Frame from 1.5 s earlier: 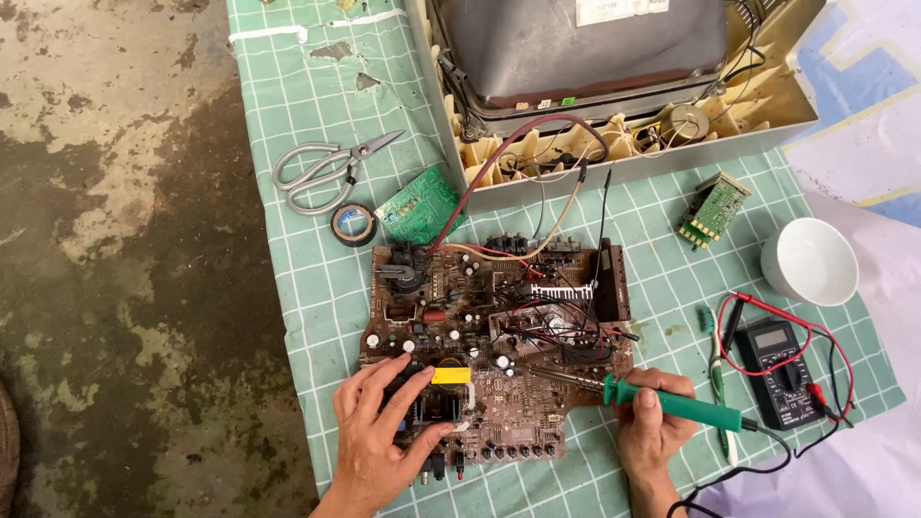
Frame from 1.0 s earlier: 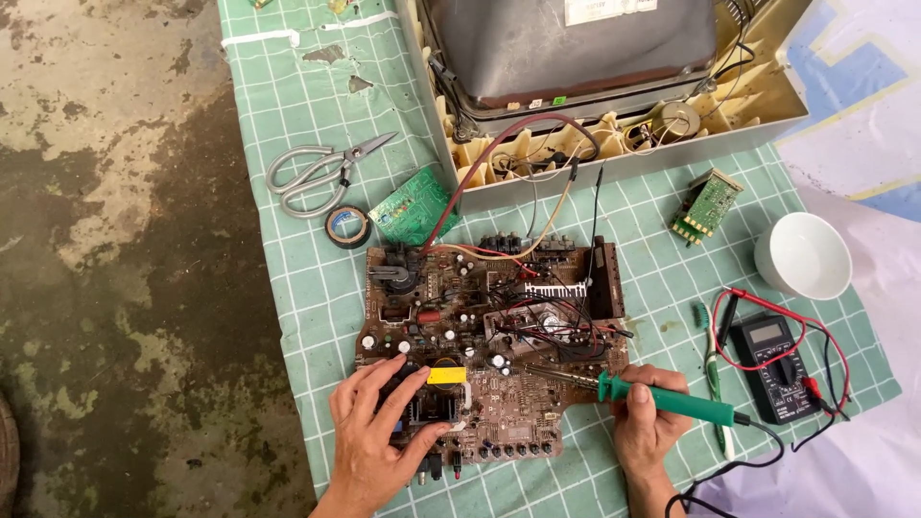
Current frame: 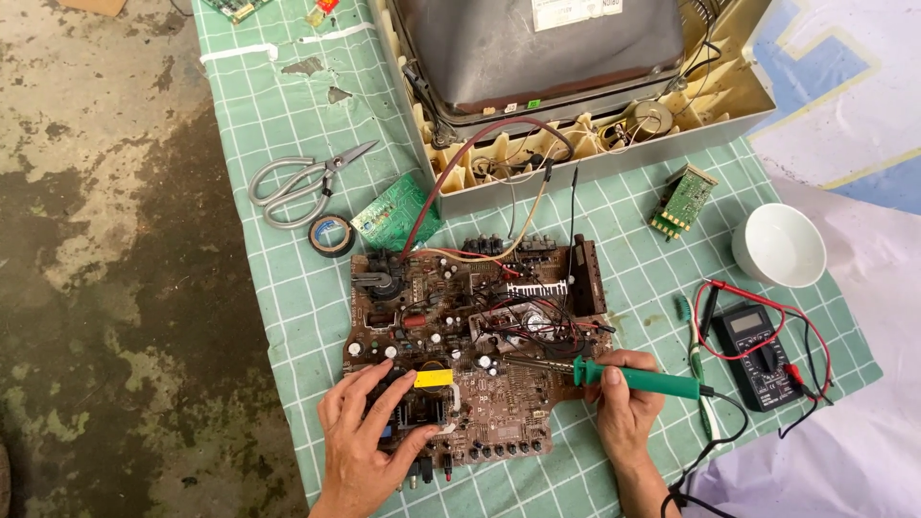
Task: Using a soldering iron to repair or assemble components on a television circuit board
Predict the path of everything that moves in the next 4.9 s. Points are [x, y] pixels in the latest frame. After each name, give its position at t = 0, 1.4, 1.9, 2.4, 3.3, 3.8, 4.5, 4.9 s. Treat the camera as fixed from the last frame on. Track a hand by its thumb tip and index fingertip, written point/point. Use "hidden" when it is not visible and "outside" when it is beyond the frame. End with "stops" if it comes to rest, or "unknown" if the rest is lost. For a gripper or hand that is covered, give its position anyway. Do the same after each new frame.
green-handled soldering iron: [619, 377] [636, 393] [626, 408] [618, 426] [615, 437] [605, 445] [624, 429] [632, 429]
right hand: [611, 368]/[606, 366] [630, 385]/[626, 384] [619, 402]/[619, 396] [608, 424]/[605, 410] [600, 433]/[604, 419] [590, 447]/[597, 431] [610, 427]/[612, 416] [619, 425]/[624, 416]

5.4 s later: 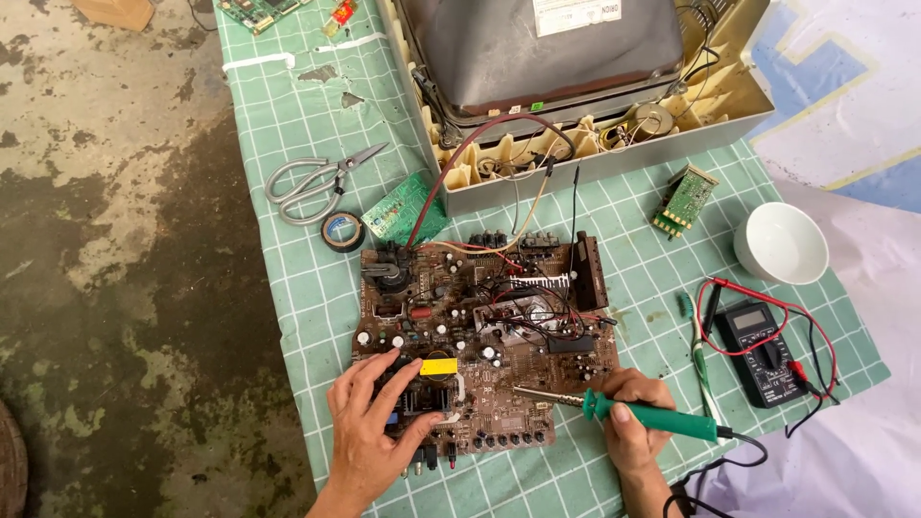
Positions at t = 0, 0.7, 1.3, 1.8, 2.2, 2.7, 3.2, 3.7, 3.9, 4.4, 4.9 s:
green-handled soldering iron: [630, 413] [636, 412] [630, 411] [628, 408] [626, 378] [628, 385] [631, 395] [603, 403] stops
right hand: [617, 409]/[621, 402] [623, 407]/[627, 403] [617, 404]/[621, 402] [614, 402]/[618, 399] [617, 362]/[613, 369] [615, 369]/[617, 380] [619, 380]/[621, 386] [590, 395]/[592, 395] stops

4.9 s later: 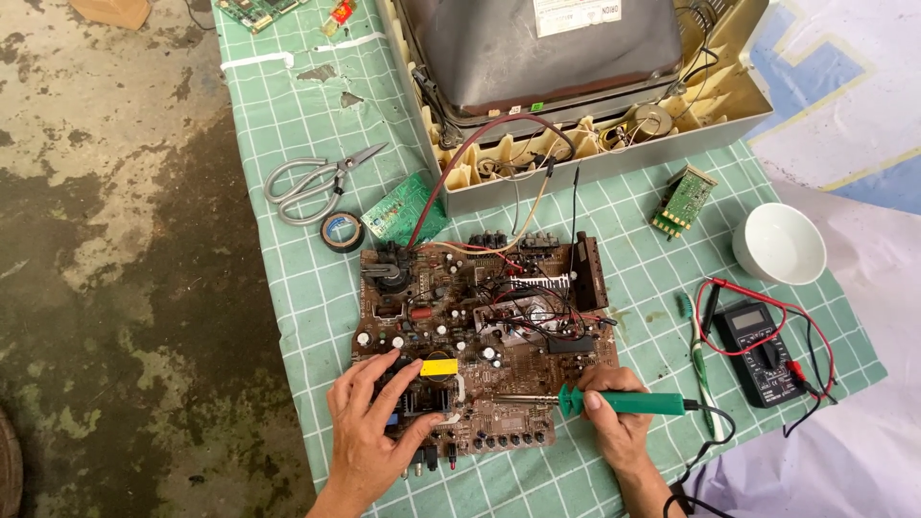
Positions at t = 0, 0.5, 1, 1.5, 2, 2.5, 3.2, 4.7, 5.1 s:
green-handled soldering iron: [602, 401] [601, 390] [588, 363] [591, 365] [591, 365] [592, 367] [592, 365] [603, 410] [584, 441]
left hand: [439, 416]/[418, 364] [438, 415]/[418, 364] [435, 416]/[418, 365] [434, 414]/[418, 364] [442, 417]/[421, 375] [474, 453]/[470, 404] [479, 451]/[471, 401] stops
right hand: [591, 394]/[593, 393] [589, 383]/[590, 384] [575, 353]/[580, 358] [579, 355]/[581, 363] [579, 354]/[583, 360] [578, 357]/[582, 363] [580, 354]/[583, 361] [588, 404]/[592, 400] [567, 433]/[574, 421]

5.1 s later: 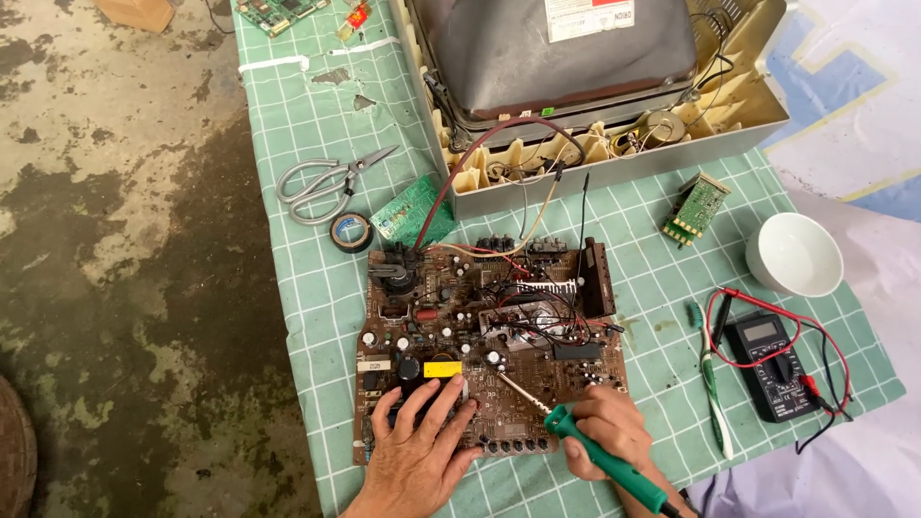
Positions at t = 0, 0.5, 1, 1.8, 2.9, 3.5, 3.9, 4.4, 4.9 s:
green-handled soldering iron: [587, 449] [584, 459] [643, 420] [677, 389] [674, 387] [671, 383] stops
left hand: [484, 454]/[471, 406] [483, 452]/[472, 407] [482, 452]/[471, 407] [484, 455]/[473, 408] [555, 423]/[544, 351] [554, 425]/[546, 351] [557, 426]/[547, 350] [555, 424]/[548, 352] [561, 419]/[554, 350]
right hand: [570, 440]/[577, 428] [566, 452]/[576, 436] [629, 414]/[628, 409] [668, 370]/[676, 381] [661, 364]/[667, 381] [661, 361]/[666, 376] stops

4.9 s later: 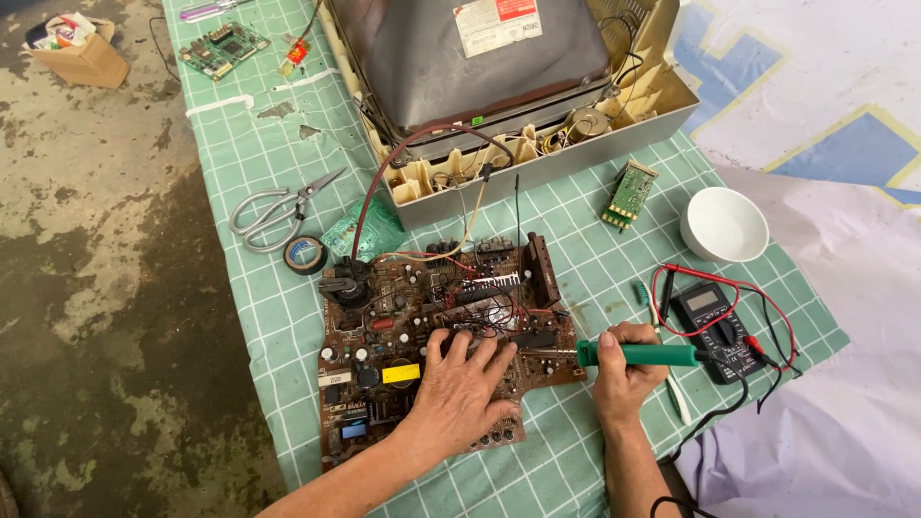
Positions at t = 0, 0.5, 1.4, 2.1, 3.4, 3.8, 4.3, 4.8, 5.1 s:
green-handled soldering iron: [619, 354] [618, 353] [619, 352] [618, 357] [628, 348] [627, 348] [630, 347] [623, 329] [623, 328]
left hand: [522, 408]/[509, 343] [520, 416]/[505, 343] [475, 443]/[465, 380] [430, 424]/[415, 376] stops
right hand: [606, 334]/[611, 346] [605, 334]/[611, 348] [608, 333]/[612, 345] [606, 339]/[613, 350] [617, 332]/[619, 340] [614, 331]/[615, 340] [617, 332]/[618, 340] [600, 310]/[608, 325] [597, 315]/[608, 321]

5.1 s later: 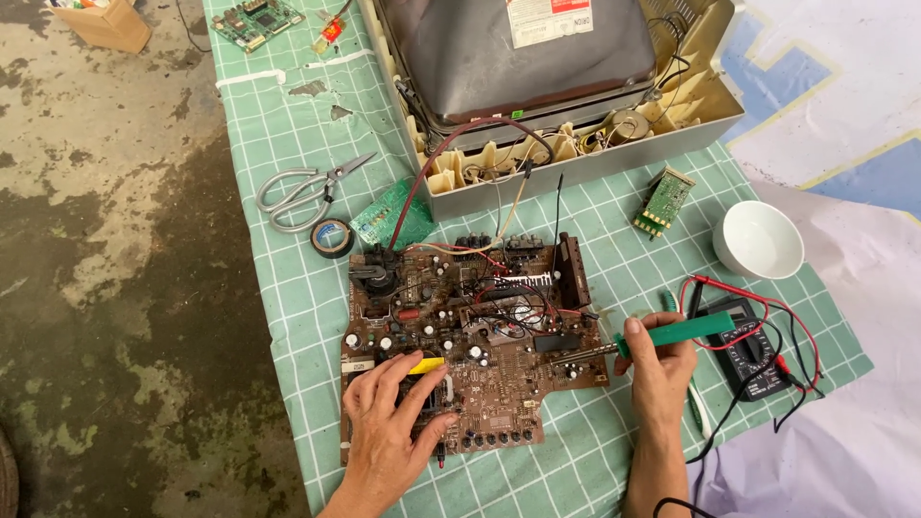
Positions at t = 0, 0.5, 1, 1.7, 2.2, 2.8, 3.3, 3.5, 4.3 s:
green-handled soldering iron: [656, 337] [669, 411] [666, 415] [660, 352] [672, 376] [671, 401] [679, 406] [673, 405] [671, 411]
left hand: [453, 414]/[443, 368] [452, 412]/[443, 368] [453, 413]/[443, 367] [452, 414]/[443, 369] [453, 413]/[444, 368] [453, 411]/[444, 367] [453, 413]/[444, 368] [453, 413]/[445, 370] [534, 452]/[538, 390]
right hand: [631, 322]/[640, 329] [647, 389]/[657, 395] [645, 393]/[655, 400] [639, 334]/[649, 342] [652, 353]/[659, 366] [654, 378]/[658, 387] [663, 379]/[667, 390] [655, 379]/[662, 389] [654, 387]/[660, 397]

